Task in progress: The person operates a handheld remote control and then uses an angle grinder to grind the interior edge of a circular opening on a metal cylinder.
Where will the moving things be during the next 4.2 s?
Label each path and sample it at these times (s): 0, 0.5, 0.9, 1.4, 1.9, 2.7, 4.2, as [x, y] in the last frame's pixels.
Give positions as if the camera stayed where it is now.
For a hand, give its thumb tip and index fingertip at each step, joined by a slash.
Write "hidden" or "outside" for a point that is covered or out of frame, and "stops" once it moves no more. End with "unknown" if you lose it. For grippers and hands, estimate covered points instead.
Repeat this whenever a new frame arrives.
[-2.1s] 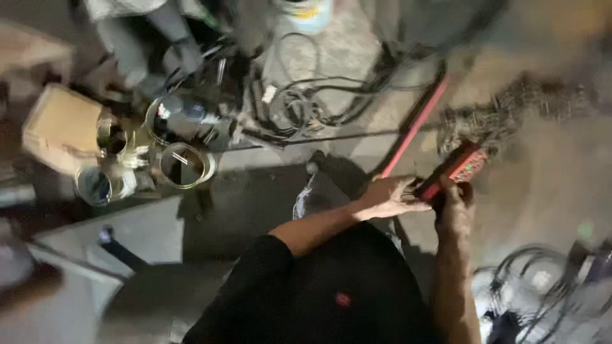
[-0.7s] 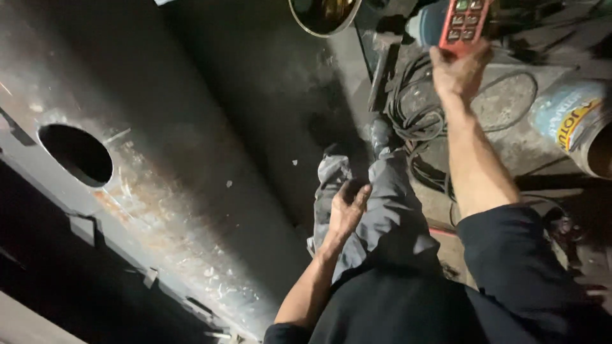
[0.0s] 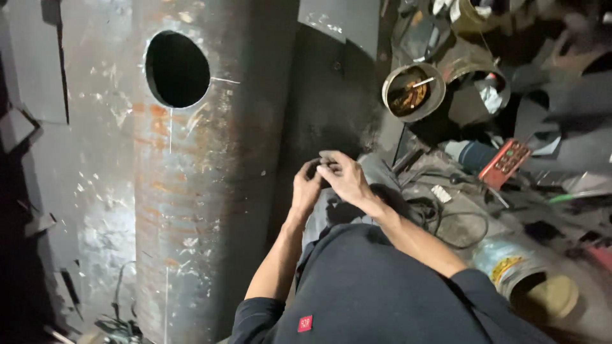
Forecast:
left hand: [323, 166]/[323, 159] [308, 117]/[305, 116] [327, 171]/[324, 174] [308, 192]/[308, 190] [341, 241]/[339, 233] outside outside
right hand: [322, 168]/[324, 153] [329, 59]/[327, 48] [301, 84]/[300, 77] [265, 134]/[264, 126] [273, 192]/[269, 186] outside outside

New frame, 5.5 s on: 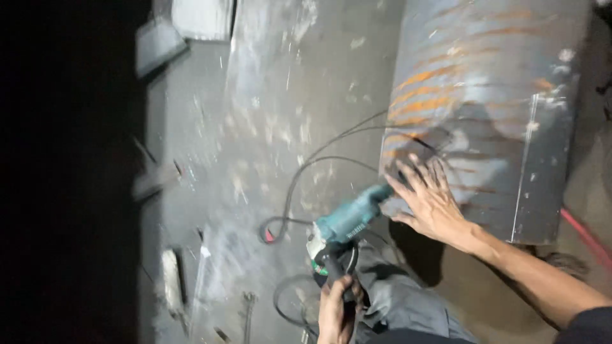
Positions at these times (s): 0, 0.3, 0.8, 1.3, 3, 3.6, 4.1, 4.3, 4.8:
teal angle grinder: [352, 218] [355, 199] [341, 113] outside outside outside hidden hidden hidden
left hand: [346, 279]/[348, 281] [328, 261]/[323, 243] [274, 97]/[284, 96] outside outside outside outside unknown
right hand: [397, 218]/[388, 175] [389, 231]/[385, 214] [342, 181]/[366, 165] [441, 26]/[457, 25] outside outside outside outside outside

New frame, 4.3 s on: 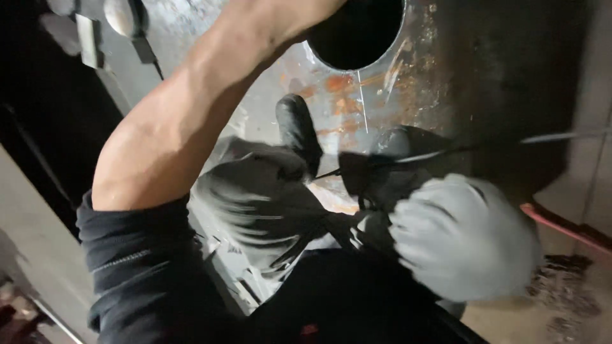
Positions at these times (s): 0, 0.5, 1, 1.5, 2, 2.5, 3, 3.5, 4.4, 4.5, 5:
teal angle grinder: hidden hidden outside outside [407, 42] [413, 62] [395, 32] [396, 30] [392, 37] stops
right hand: [451, 108]/[485, 90] [446, 87]/[472, 63] [429, 18]/outside [429, 35]/[439, 13] [484, 81]/[488, 79] [499, 85]/[500, 94] [454, 33]/[454, 26] [452, 36]/[446, 32] [438, 40]/[436, 38] stops

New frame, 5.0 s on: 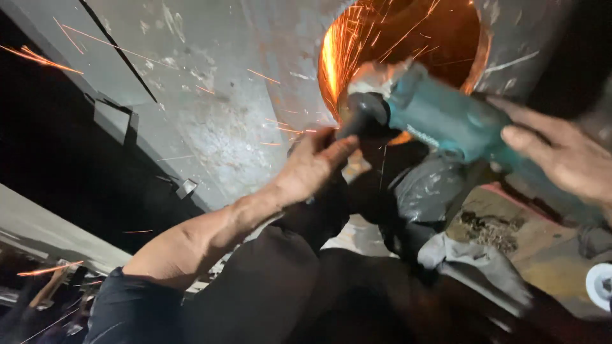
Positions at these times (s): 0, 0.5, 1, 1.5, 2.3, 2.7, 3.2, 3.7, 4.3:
teal angle grinder: [442, 113] [435, 100] [437, 114] [434, 105] [431, 112] [429, 110] [421, 121] [428, 118] [424, 114]
left hand: [351, 135]/[346, 137] [345, 133]/[341, 132] [348, 133]/[344, 132] [343, 129]/[340, 130] [345, 131]/[340, 129] [339, 133]/[334, 133] [340, 130]/[335, 128] [339, 118]/[334, 118] [336, 117]/[333, 118]
right hand: [498, 130]/[494, 103] [497, 130]/[493, 102] [493, 135]/[490, 107] [492, 135]/[489, 103] [489, 146]/[486, 113] [482, 150]/[479, 121] [474, 150]/[471, 116] [476, 139]/[475, 107] [471, 142]/[471, 107]

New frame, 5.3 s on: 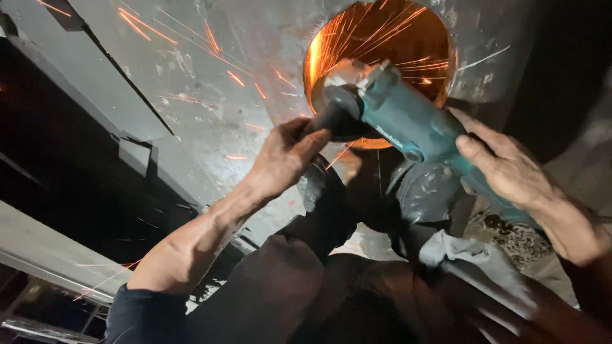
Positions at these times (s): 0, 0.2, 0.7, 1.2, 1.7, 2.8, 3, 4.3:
teal angle grinder: [406, 117] [408, 106] [404, 125] [406, 113] [402, 119] [407, 100] [409, 101] [420, 85]
left hand: [324, 133]/[323, 131] [321, 135]/[318, 137] [322, 137]/[321, 135] [320, 133]/[316, 132] [321, 128]/[319, 127] [320, 115]/[317, 118] [320, 110]/[318, 112] [320, 101]/[318, 87]
right hand: [459, 141]/[453, 113] [461, 137]/[454, 108] [457, 148]/[448, 116] [459, 140]/[451, 112] [453, 142]/[448, 115] [456, 131]/[450, 101] [456, 133]/[449, 100] [460, 132]/[461, 95]

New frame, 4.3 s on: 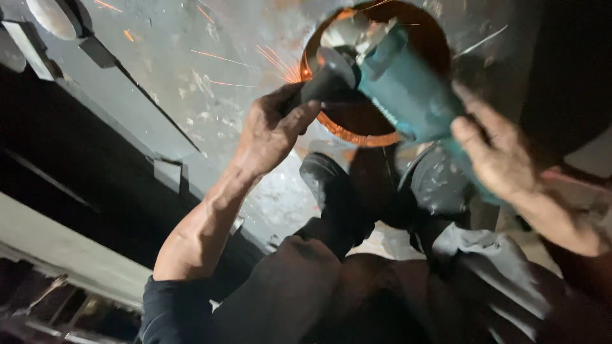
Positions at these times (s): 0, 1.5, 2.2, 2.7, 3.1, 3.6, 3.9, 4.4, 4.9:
teal angle grinder: [406, 84] [402, 94] [415, 91] [410, 96] [403, 96] [406, 99] [401, 100] [394, 106] [398, 98]
left hand: [312, 111]/[311, 98] [318, 103]/[317, 90] [324, 106]/[321, 83] [320, 109]/[319, 91] [318, 113]/[317, 95] [318, 117]/[315, 96] [317, 116]/[317, 96] [315, 117]/[312, 100] [313, 122]/[310, 102]
right hand: [454, 124]/[454, 88] [448, 130]/[449, 97] [461, 133]/[460, 100] [454, 134]/[453, 98] [452, 134]/[453, 99] [450, 135]/[451, 98] [449, 132]/[451, 96] [442, 135]/[443, 100] [445, 137]/[445, 100]

